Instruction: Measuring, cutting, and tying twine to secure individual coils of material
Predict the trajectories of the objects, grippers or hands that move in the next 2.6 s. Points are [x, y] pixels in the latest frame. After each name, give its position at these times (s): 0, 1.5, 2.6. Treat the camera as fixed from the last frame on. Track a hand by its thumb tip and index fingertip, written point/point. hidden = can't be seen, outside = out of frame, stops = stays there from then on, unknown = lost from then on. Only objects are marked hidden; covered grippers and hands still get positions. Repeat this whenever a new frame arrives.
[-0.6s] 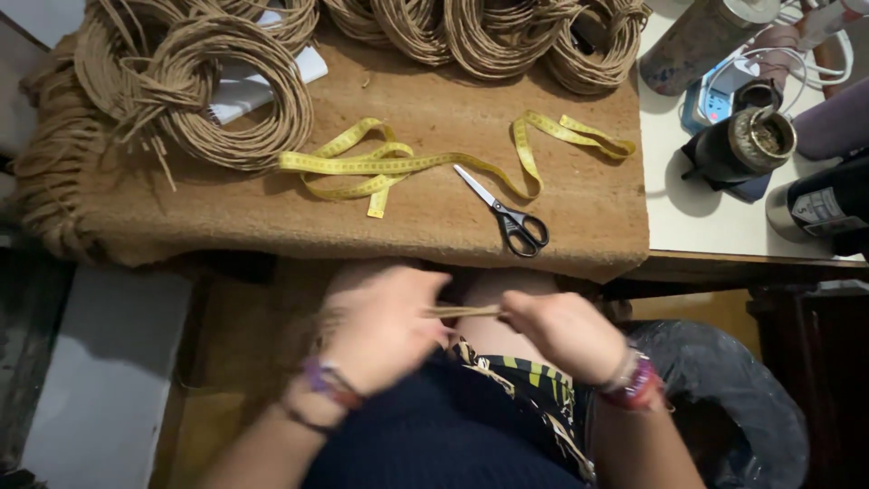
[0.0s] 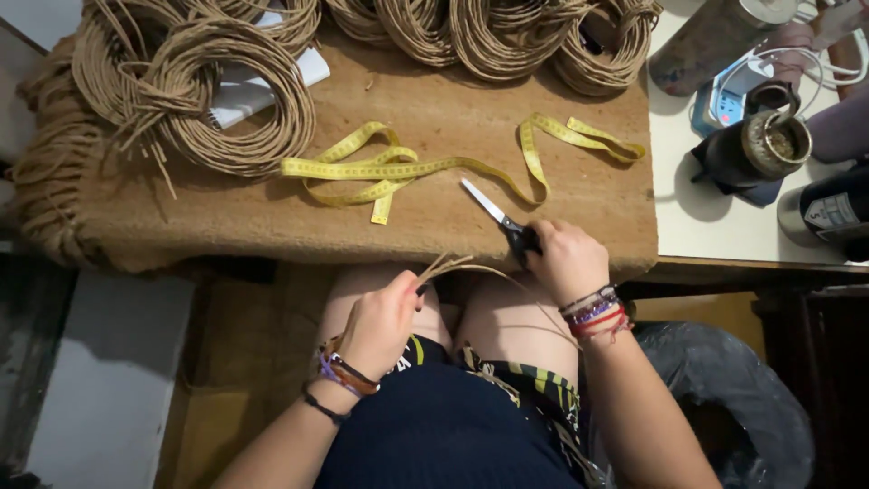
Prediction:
black-handled scissors: [506, 224] [501, 202] [510, 212]
bunch of brown twine strands: [434, 272] [442, 277] [466, 279]
left hand: [414, 296]/[418, 298] [425, 296]/[435, 308] [445, 358]/[443, 360]
right hand: [528, 259]/[534, 230] [531, 251]/[517, 205] [459, 322]/[438, 311]

